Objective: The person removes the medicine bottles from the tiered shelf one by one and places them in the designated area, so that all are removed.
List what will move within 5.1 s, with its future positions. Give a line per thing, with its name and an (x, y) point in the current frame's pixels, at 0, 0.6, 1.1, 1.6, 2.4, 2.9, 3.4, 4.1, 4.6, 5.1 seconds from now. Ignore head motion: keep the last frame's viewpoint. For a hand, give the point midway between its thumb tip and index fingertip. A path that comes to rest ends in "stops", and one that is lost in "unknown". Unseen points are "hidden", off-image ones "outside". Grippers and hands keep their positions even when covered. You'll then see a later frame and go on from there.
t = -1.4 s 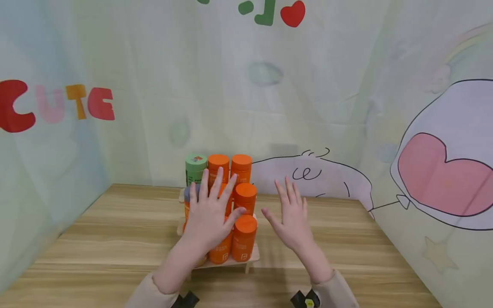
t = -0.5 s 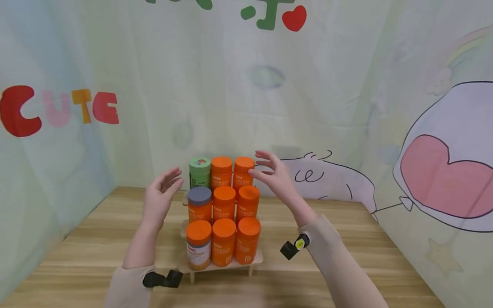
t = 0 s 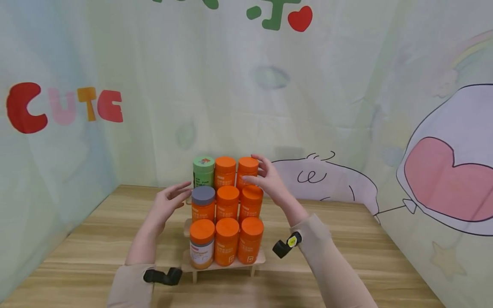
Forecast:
small orange medicine bottle: (247, 172) (247, 172) (251, 172) (276, 178) (273, 212) (269, 221) stops
right hand: (238, 165) (238, 166) (244, 165) (269, 167) (264, 200) (260, 210) (260, 212) (265, 177) (236, 155) (220, 162)

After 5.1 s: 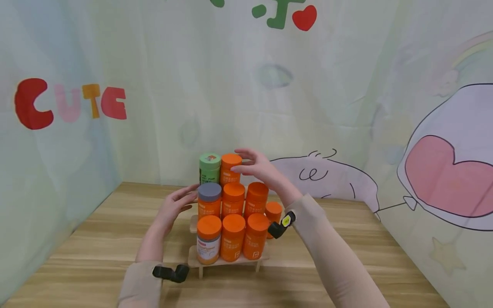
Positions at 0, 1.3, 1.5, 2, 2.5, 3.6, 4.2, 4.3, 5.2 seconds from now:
small orange medicine bottle: (230, 169) (268, 168) (280, 174) (297, 193) (292, 212) (293, 221) (295, 227) stops
right hand: (225, 159) (259, 159) (271, 164) (287, 184) (283, 202) (281, 213) (281, 178) (276, 169) (210, 146)

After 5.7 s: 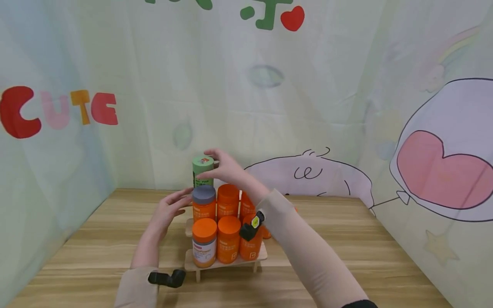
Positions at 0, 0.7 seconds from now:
green medicine bottle: (203, 171) (214, 169)
right hand: (193, 164) (206, 160)

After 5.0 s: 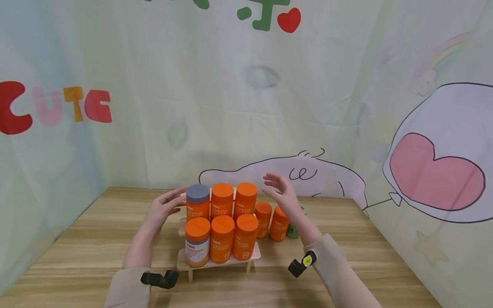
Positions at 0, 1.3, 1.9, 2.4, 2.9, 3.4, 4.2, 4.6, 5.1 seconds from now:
large orange medicine bottle: (246, 199) (252, 198) (297, 185) (326, 195) (321, 214) (314, 221) stops
right hand: (256, 181) (242, 189) (287, 176) (316, 186) (311, 203) (306, 210) (307, 205) (302, 189) (267, 174)

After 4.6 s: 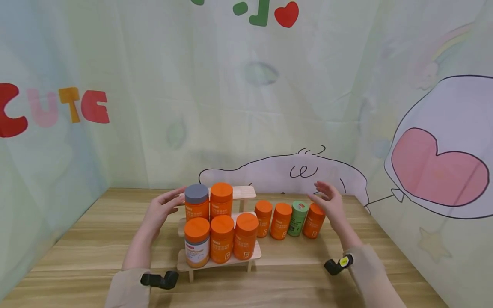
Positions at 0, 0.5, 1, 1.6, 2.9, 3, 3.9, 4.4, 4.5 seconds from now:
large orange medicine bottle: (221, 199) (221, 199) (221, 199) (222, 200) (262, 187) (271, 184) (337, 187) (343, 200) (341, 204)
right hand: (303, 187) (266, 173) (229, 178) (211, 193) (252, 177) (262, 174) (327, 176) (334, 190) (333, 194)

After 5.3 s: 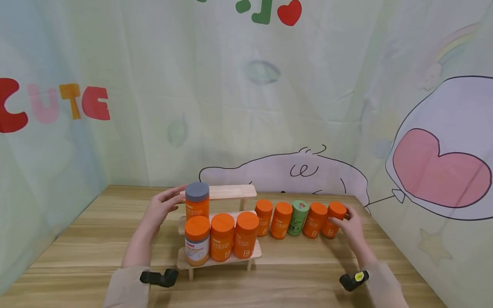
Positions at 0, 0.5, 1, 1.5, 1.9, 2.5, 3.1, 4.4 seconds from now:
right hand: (324, 210) (324, 212) (327, 196) (297, 175) (255, 165) (201, 172) (186, 187) (186, 196)

